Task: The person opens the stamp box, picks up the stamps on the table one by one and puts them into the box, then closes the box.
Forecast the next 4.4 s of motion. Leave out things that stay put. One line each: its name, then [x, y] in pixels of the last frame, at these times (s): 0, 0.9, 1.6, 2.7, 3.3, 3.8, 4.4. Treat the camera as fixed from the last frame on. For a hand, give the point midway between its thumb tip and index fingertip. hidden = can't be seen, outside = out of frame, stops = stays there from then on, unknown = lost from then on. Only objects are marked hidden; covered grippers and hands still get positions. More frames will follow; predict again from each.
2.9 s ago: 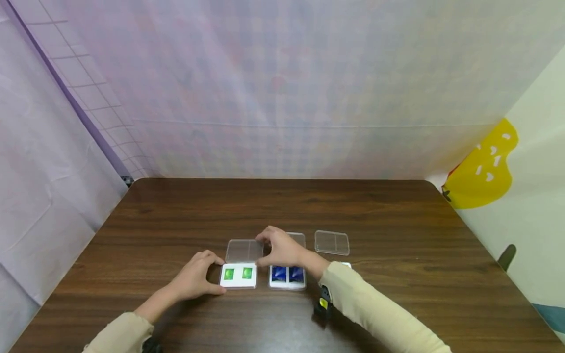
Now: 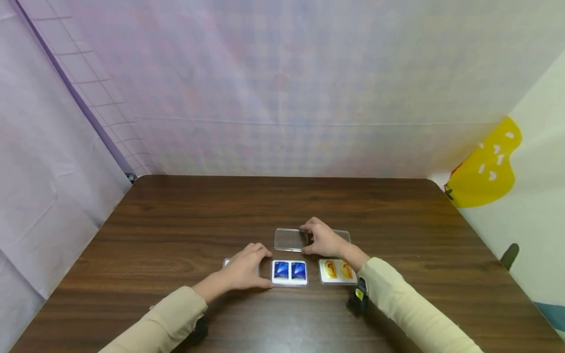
clear plastic lid: [291, 240] [292, 244] [292, 267] [290, 270] [289, 269] [280, 262] [280, 262]
left hand: [281, 268] [283, 270] [283, 271] [282, 271] [281, 271] [283, 269] [327, 268]
right hand: [308, 238] [311, 245] [311, 265] [308, 271] [307, 271] [311, 259] [349, 236]

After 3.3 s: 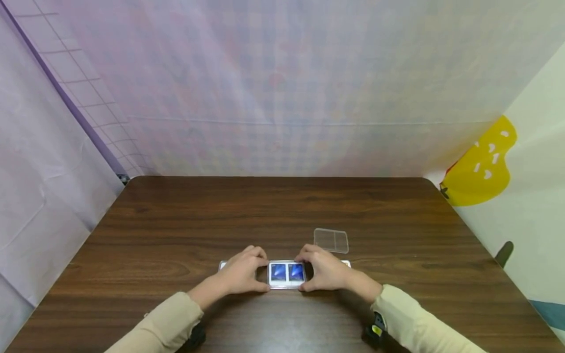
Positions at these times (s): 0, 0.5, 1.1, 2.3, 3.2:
clear plastic lid: [331, 240] [331, 240] [332, 241] [339, 251] hidden
left hand: [279, 273] [280, 271] [325, 269] [326, 270] unknown
right hand: [305, 272] [309, 260] [346, 236] [353, 251] unknown

